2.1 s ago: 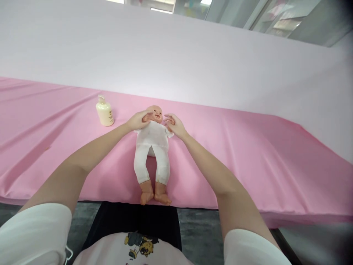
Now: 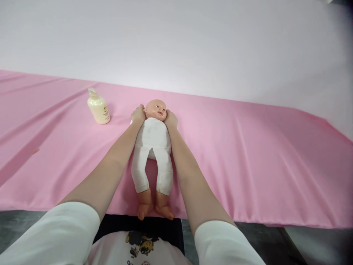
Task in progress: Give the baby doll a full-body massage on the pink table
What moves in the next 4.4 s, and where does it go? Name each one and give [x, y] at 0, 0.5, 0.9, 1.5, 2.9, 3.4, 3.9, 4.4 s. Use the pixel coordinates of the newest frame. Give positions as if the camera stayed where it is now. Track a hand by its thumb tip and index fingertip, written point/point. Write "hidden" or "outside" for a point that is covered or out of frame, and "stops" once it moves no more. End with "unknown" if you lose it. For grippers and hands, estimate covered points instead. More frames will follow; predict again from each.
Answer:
left hand: [146, 110]/[145, 108] [143, 111]/[144, 103] [143, 112]/[143, 104] [143, 116]/[145, 110] [136, 139]/[141, 132] [136, 140]/[141, 134] [141, 111]/[138, 106] [143, 115]/[143, 112]
right hand: [161, 116]/[164, 113] [170, 113]/[168, 109] [170, 116]/[168, 111] [169, 123]/[167, 117] [167, 141]/[165, 132] [168, 142]/[164, 134] [167, 115]/[173, 108] [163, 117]/[165, 117]

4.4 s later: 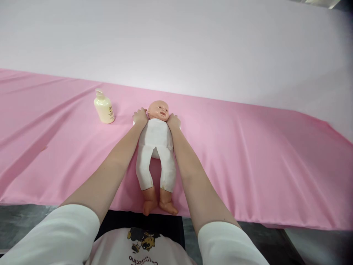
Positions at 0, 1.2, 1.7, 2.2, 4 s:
left hand: [146, 114]/[146, 112] [147, 140]/[153, 134] [148, 104]/[144, 102] [151, 110]/[146, 106] [120, 117]/[122, 117]
right hand: [166, 117]/[168, 117] [169, 145]/[165, 137] [170, 114]/[171, 107] [172, 118]/[176, 109] [188, 135]/[203, 127]

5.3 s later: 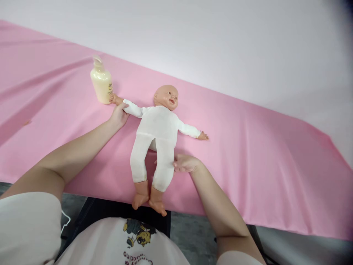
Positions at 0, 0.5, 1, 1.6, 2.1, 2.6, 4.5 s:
left hand: [128, 106]/[128, 102] [129, 106]/[128, 102] [129, 104]/[126, 101] [133, 101]/[126, 98] [134, 101]/[125, 93] [140, 107]/[127, 96] [146, 118]/[144, 104]
right hand: [172, 166]/[156, 157] [190, 152]/[160, 156] [192, 196]/[158, 179] [196, 164]/[176, 151] [187, 178]/[167, 169] [182, 141]/[162, 149] [183, 152]/[169, 152]

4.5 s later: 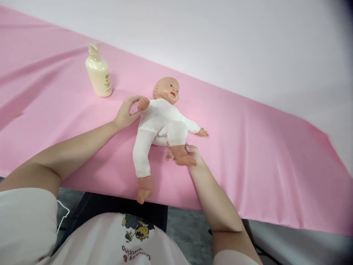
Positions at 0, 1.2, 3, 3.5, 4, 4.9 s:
left hand: [144, 112]/[143, 97] [128, 95]/[128, 87] [138, 102]/[132, 87] [136, 102]/[124, 86] [139, 106]/[137, 89] [143, 109]/[142, 97]
right hand: [182, 147]/[168, 148] [182, 174]/[165, 166] unknown

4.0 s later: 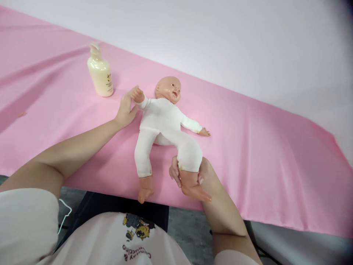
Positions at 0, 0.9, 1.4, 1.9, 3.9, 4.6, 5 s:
left hand: [141, 106]/[139, 88] [145, 109]/[144, 97] [126, 93]/[127, 88] [134, 98]/[131, 85] [139, 102]/[137, 91] [149, 116]/[154, 108] [134, 97]/[133, 89]
right hand: [197, 183]/[175, 171] [179, 153]/[164, 147] unknown

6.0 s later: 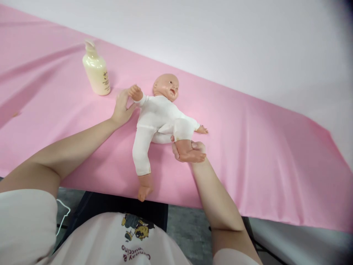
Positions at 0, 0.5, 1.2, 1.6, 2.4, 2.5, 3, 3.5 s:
left hand: [139, 103]/[137, 90] [148, 114]/[151, 108] [122, 89]/[121, 84] [132, 96]/[123, 84] [145, 113]/[152, 108] [145, 112]/[151, 106] [134, 97]/[131, 86] [131, 94]/[127, 83]
right hand: [192, 146]/[172, 141] [180, 133]/[177, 138] [178, 179]/[164, 169] unknown

